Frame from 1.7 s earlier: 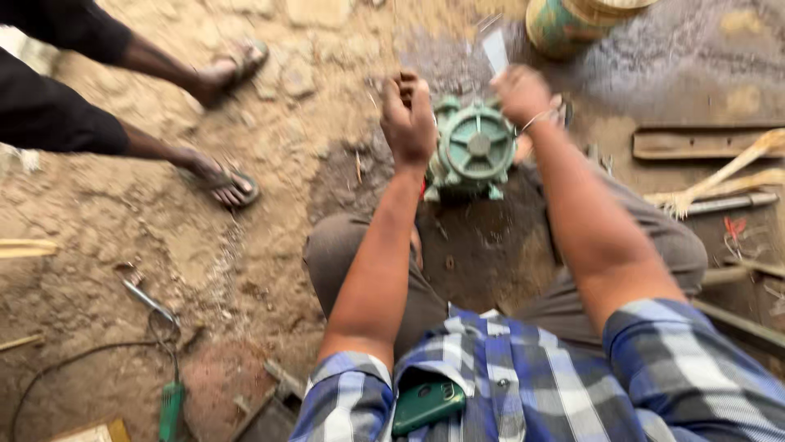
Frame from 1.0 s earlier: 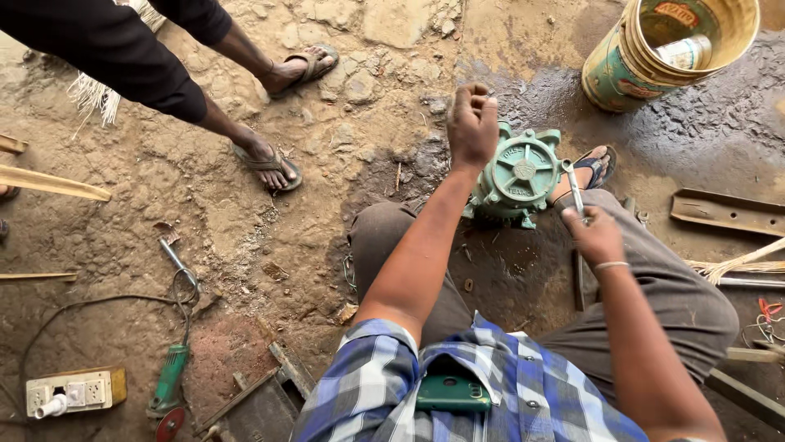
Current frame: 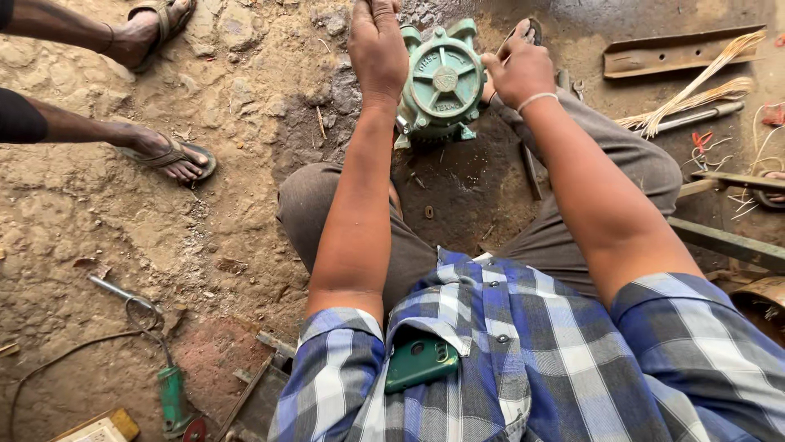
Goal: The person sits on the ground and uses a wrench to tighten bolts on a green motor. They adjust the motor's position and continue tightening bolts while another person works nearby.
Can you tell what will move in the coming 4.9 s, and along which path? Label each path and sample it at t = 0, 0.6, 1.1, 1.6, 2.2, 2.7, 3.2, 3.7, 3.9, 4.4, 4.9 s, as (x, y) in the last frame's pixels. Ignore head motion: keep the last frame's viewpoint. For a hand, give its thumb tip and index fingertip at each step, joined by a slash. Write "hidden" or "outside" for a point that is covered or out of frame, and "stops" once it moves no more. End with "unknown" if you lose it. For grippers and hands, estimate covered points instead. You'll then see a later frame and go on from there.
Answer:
long silver ring wrench: hidden hidden hidden hidden hidden hidden hidden (383, 8) (378, 10) (391, 9) outside
left hand: outside outside/(400, 25) outside/(400, 22) outside/(389, 19) (376, 10)/(390, 15) (394, 14)/(399, 37) outside/(403, 28) outside/(402, 16) (389, 11)/(396, 32) (395, 7)/(405, 17) outside/(402, 8)
right hand: (486, 58)/(503, 62) (500, 48)/(494, 39) (499, 45)/(498, 41) (499, 58)/(490, 48) (502, 52)/(500, 38) (496, 52)/(504, 31) (489, 47)/(510, 25) (485, 65)/(502, 63) (483, 64)/(494, 59) (489, 71)/(477, 59) (484, 59)/(490, 57)

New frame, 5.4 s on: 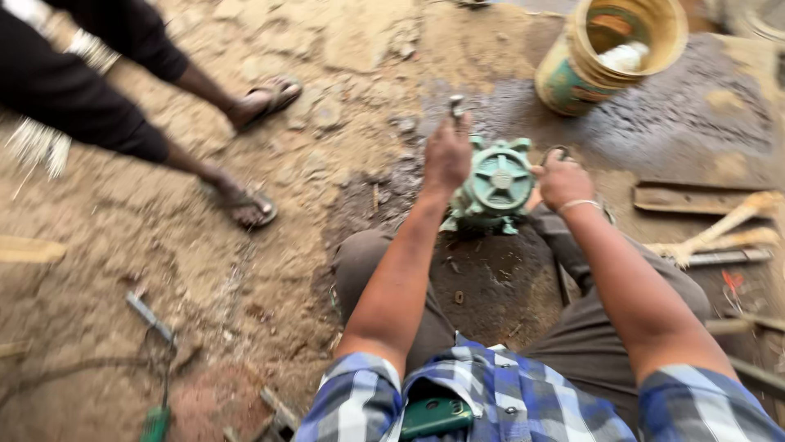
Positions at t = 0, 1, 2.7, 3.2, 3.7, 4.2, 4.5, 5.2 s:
long silver ring wrench: (457, 114) (482, 99) hidden (431, 186) (430, 185) (438, 202) stops
left hand: (463, 112)/(469, 126) (494, 102)/(487, 92) (487, 153)/(483, 140) (474, 187)/(464, 187) (471, 191)/(460, 191) (475, 198)/(468, 200) (471, 199)/(462, 202) (479, 198)/(466, 199)
right hand: (534, 166)/(560, 153) (536, 167)/(539, 164) (522, 254)/(540, 262) (515, 257)/(520, 255) (555, 228)/(553, 227) (515, 217)/(521, 214) (505, 228)/(510, 224) (524, 271)/(518, 266)

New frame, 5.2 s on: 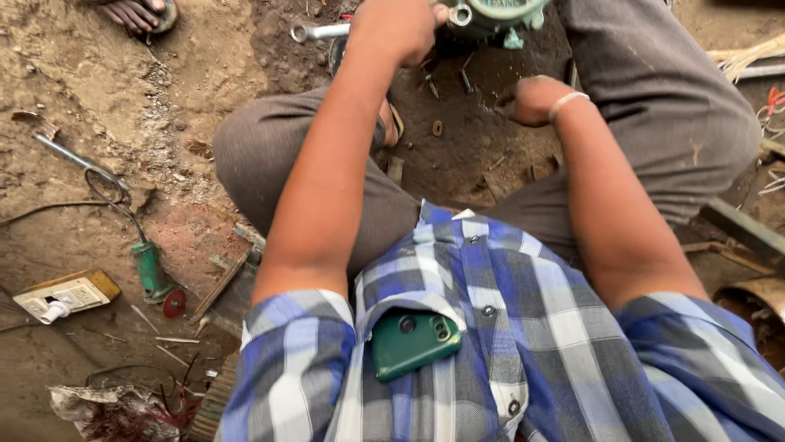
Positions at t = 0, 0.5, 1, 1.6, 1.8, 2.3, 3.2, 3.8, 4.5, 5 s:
green motor: (493, 17) (493, 17) (493, 17) (493, 17) (493, 17) (493, 17) (493, 17) (493, 17) outside outside
long silver ring wrench: (378, 25) (401, 49) (379, 6) (360, 42) (360, 55) (370, 64) (361, 37) (371, 49) (404, 49) (420, 77)
left hand: (443, 15)/(425, 18) (453, 24)/(435, 24) (412, 32)/(424, 14) (410, 41)/(422, 29) (422, 38)/(420, 33) (428, 37)/(419, 38) (438, 4)/(421, 13) (449, 34)/(432, 10) (470, 27)/(460, 28) (478, 28)/(473, 22)
right hand: (505, 117)/(499, 108) (497, 116)/(497, 97) (490, 24)/outside (455, 16)/outside (450, 22)/outside (452, 26)/outside (455, 17)/outside (468, 30)/outside outside outside

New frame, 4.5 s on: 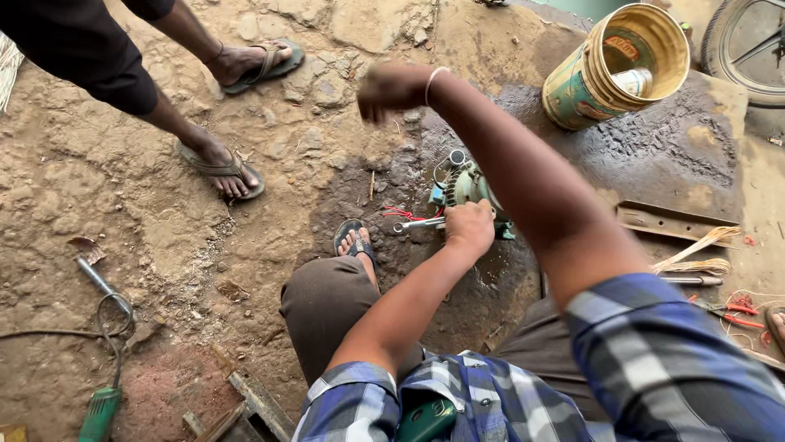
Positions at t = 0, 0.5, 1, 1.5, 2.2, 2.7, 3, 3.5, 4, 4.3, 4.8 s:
green motor: (475, 190) (485, 177) (497, 185) (494, 184) (509, 188) (516, 171) (519, 144) (514, 161) (523, 190) stops
long silver ring wrench: (439, 222) (446, 242) (438, 244) (430, 239) (428, 167) (440, 157) (423, 178) (431, 192) (439, 207) (474, 219) (466, 219)
left hand: (486, 217)/(478, 217) (490, 219)/(486, 216) (501, 218)/(481, 216) (499, 220)/(477, 217) (487, 191)/(477, 180) (489, 177)/(490, 174) (495, 172)/(496, 168) (492, 180)/(485, 172) (487, 197)/(477, 196) (463, 224)/(442, 207) (441, 229)/(433, 227)
right hand: (373, 114)/(376, 132) (367, 152)/(375, 173) (475, 149)/(481, 115) (466, 149)/(470, 135) (509, 130)/(519, 127) (434, 130)/(432, 141) (386, 142)/(392, 161) (370, 174)/(381, 198) (487, 215)/(470, 222) (455, 206)/(429, 202) (455, 200)/(423, 215)

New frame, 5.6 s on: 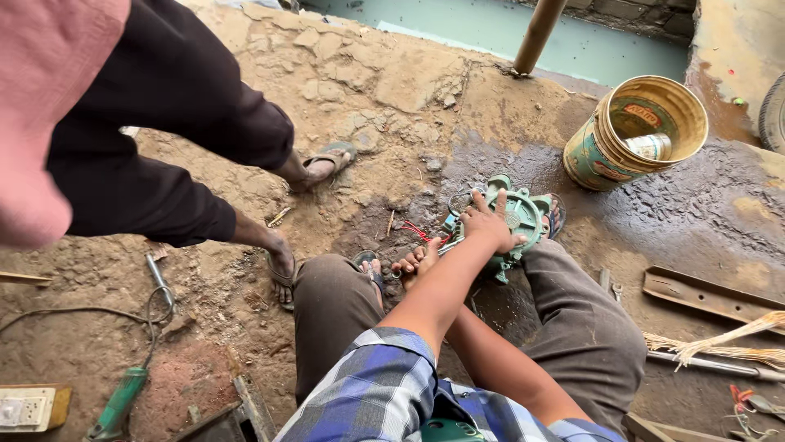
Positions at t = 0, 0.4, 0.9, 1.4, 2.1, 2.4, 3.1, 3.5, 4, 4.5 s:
green motor: (509, 225) (513, 225) (509, 225) (512, 225) (517, 223) (515, 218) (530, 222) stops
long silver ring wrench: (444, 248) (462, 259) (487, 274) (514, 281) (525, 264) (530, 219) (494, 259) (528, 270) (538, 222) (494, 238)
left hand: (526, 240)/(498, 189) (527, 237)/(504, 186) (525, 236)/(506, 186) (514, 238)/(503, 190) (495, 238)/(481, 204) (489, 230)/(479, 203) (466, 222)/(460, 213) (494, 241)/(506, 231) (486, 188)/(485, 186) (503, 187)/(504, 182)
right hand: (440, 239)/(421, 257) (435, 239)/(424, 258) (470, 282)/(488, 297) (530, 303)/(531, 316) (565, 277)/(568, 280) (567, 201)/(569, 206) (448, 276)/(446, 259) (539, 294)/(553, 288) (549, 200)/(560, 203) (467, 241)/(467, 241)

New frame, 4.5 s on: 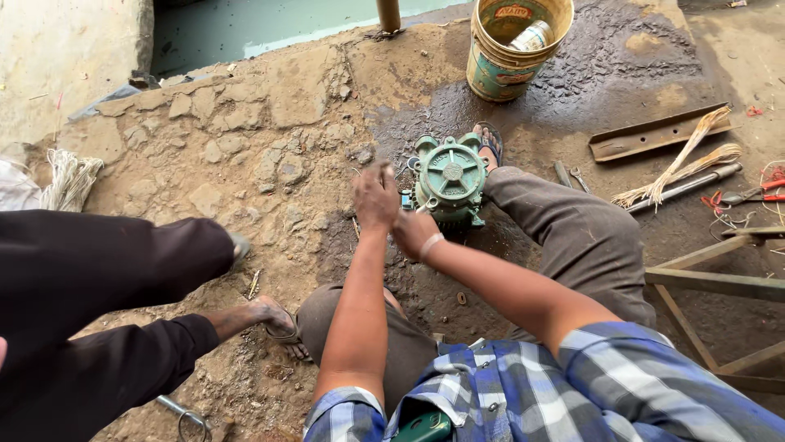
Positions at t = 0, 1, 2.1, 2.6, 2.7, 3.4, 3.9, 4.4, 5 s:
long silver ring wrench: (420, 211) (448, 169) (453, 212) (449, 211) (453, 206) (475, 196) (468, 200) (451, 218) (401, 238)
left hand: (389, 171)/(388, 165) (381, 171)/(376, 164) (400, 211)/(399, 210) (416, 206)/(406, 199) (419, 206)/(408, 198) (413, 199)/(409, 195) (411, 200)/(400, 194) (411, 197)/(401, 199) (419, 190)/(417, 185)
right hand: (399, 230)/(401, 229) (442, 139)/(452, 140) (465, 223)/(484, 230) (464, 221)/(483, 235) (466, 220)/(483, 237) (488, 214)/(492, 242) (479, 218)/(480, 244) (465, 235)/(463, 245) (394, 250)/(394, 255)

